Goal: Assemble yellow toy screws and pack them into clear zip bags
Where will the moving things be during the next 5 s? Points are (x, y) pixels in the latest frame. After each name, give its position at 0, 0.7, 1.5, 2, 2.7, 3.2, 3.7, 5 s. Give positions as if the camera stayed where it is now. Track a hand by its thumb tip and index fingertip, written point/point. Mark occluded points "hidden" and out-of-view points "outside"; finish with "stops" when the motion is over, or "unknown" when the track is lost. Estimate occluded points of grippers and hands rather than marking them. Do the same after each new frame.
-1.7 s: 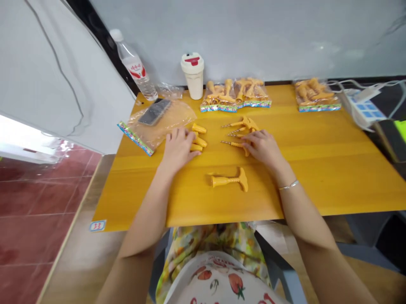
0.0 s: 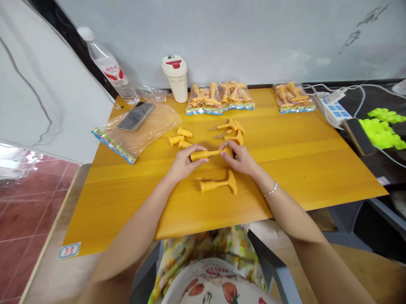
yellow T-handle toy screw: (221, 152) (220, 154) (216, 150) (218, 153) (217, 153) (214, 147) (221, 157) (221, 157)
left hand: (209, 159)/(206, 153) (207, 158)/(205, 154) (205, 154)/(204, 151) (207, 157)/(207, 153) (206, 156)/(206, 152) (204, 152)/(202, 149) (211, 160)/(209, 156) (212, 160)/(207, 156)
right hand: (221, 153)/(220, 151) (216, 154)/(222, 158) (219, 151)/(216, 146) (220, 145)/(224, 164) (221, 145)/(228, 162) (225, 151)/(220, 137) (225, 143)/(230, 161) (222, 141)/(225, 166)

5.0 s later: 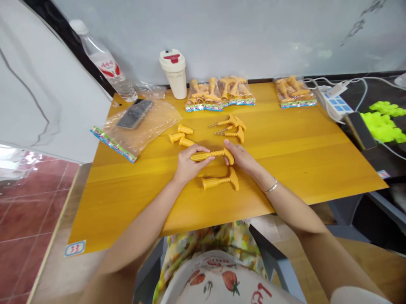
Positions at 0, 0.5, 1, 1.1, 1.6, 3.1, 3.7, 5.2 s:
yellow T-handle toy screw: (223, 154) (222, 150) (225, 151) (225, 158) (223, 166) stops
yellow T-handle toy screw: (236, 133) (236, 133) (236, 133) (236, 133) (234, 136) (225, 152) (221, 150) (215, 143)
yellow plastic screw cap: (200, 157) (197, 153) (204, 156) (206, 160) (204, 168) stops
yellow plastic screw cap: (187, 142) (187, 142) (187, 142) (187, 142) (189, 144) (202, 156) (200, 155) (197, 149)
left hand: (214, 156)/(208, 153) (211, 152)/(205, 149) (214, 158)/(211, 155) (214, 160)/(212, 159) (192, 148)/(192, 139) (210, 156)/(209, 152) (208, 154)/(208, 151) (205, 150)/(204, 146)
right hand: (224, 138)/(227, 163) (219, 153)/(217, 144) (228, 138)/(228, 156) (232, 133)/(231, 147) (236, 139)/(236, 133) (225, 139)/(227, 162) (223, 142)/(228, 164) (225, 145)/(221, 133)

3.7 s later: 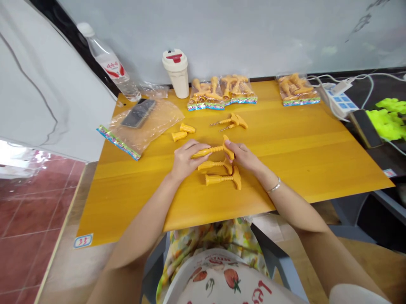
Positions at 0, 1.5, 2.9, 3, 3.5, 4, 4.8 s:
yellow T-handle toy screw: (223, 148) (217, 141) (217, 151) stops
yellow T-handle toy screw: (239, 123) (239, 123) (225, 121) (222, 124) (214, 138) (212, 138) (207, 136)
yellow T-handle toy screw: (230, 120) (230, 120) (230, 120) (230, 120) (230, 120) (230, 120) (243, 124)
yellow plastic screw cap: (179, 135) (179, 135) (192, 135) (194, 136) (192, 143) stops
left hand: (210, 152)/(210, 148) (206, 148)/(206, 144) (194, 139)/(193, 132) (196, 140)/(195, 133) (201, 145)/(200, 137) (200, 143)/(198, 140) (197, 141)/(195, 139)
right hand: (225, 140)/(230, 161) (227, 143)/(223, 132) (227, 124)/(224, 120) (224, 126)/(221, 122) (214, 135)/(217, 144) (215, 137)/(213, 136) (237, 119)/(235, 122)

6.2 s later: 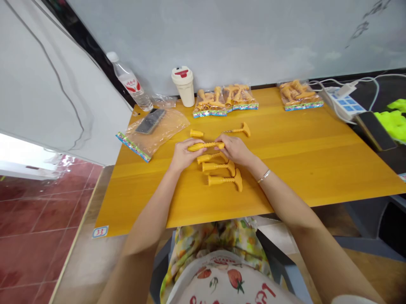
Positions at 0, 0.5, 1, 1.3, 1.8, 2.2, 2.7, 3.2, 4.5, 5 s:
yellow T-handle toy screw: (242, 130) (242, 130) (241, 130) (241, 125) (237, 125) (222, 136) (224, 141) stops
yellow plastic screw cap: (197, 133) (197, 133) (197, 133) (196, 134) (200, 133) (201, 142) (202, 141) (199, 142) (199, 144) (202, 143)
left hand: (207, 149)/(205, 145) (209, 149)/(208, 146) (203, 149)/(201, 145) (198, 136)/(195, 128) (202, 137)/(202, 131) (210, 144)/(210, 138) (211, 145)/(211, 139) (210, 147)/(209, 142) (210, 149)/(205, 142) (213, 146)/(211, 141)
right hand: (214, 147)/(214, 144) (215, 135)/(215, 151) (241, 130)/(241, 124) (238, 129)/(237, 126) (232, 129)/(230, 125) (219, 139)/(221, 132) (219, 133)/(225, 153) (218, 138)/(225, 152) (216, 150)/(223, 148) (225, 128)/(221, 148)

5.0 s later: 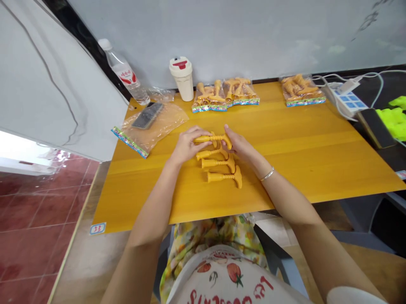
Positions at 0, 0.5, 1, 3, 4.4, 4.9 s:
yellow T-handle toy screw: (223, 139) (221, 132) (220, 132) (207, 128) stops
yellow plastic screw cap: (202, 139) (199, 136) (199, 136) (194, 133) stops
clear zip bag with colorful header: (150, 128) (150, 128) (150, 128) (150, 128) (148, 129) (148, 137)
left hand: (212, 142)/(211, 137) (210, 139)/(208, 134) (209, 137)/(207, 133) (150, 182)/(162, 184) (177, 103)/(178, 94) (161, 145)/(159, 134)
right hand: (225, 123)/(221, 145) (222, 130)/(222, 140) (222, 131)/(219, 130) unknown

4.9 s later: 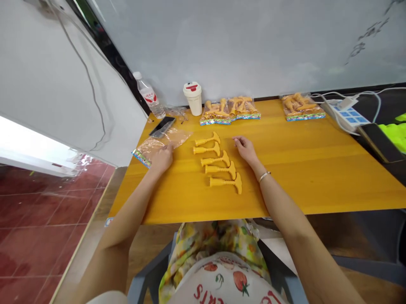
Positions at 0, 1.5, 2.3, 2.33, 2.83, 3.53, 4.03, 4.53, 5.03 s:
yellow T-handle toy screw: (212, 138) (226, 142) (212, 149) (211, 149) (203, 151) (213, 140) (211, 143) (206, 141) (205, 143)
yellow plastic screw cap: (200, 142) (213, 138) (196, 146) (197, 147) (192, 151) (196, 133) (193, 136) (189, 130) (211, 115)
clear zip bag with colorful header: (161, 145) (164, 161) (172, 158) (169, 159) (162, 154) (172, 130) (164, 151) (167, 151) (179, 144)
left hand: (172, 152)/(171, 143) (190, 158)/(189, 159) (194, 153)/(190, 159) (195, 154)/(191, 159) (184, 147)/(185, 151) (182, 142)/(181, 148) (176, 140)/(177, 148) (172, 136)/(175, 144) (195, 147)/(194, 155)
right hand: (234, 139)/(232, 140) (225, 143)/(228, 140) (210, 149)/(213, 146) (209, 150)/(212, 146) (197, 152)/(202, 147) (210, 142)/(216, 139) (208, 144)/(214, 140) (202, 142)/(207, 141) (204, 138)/(205, 143)

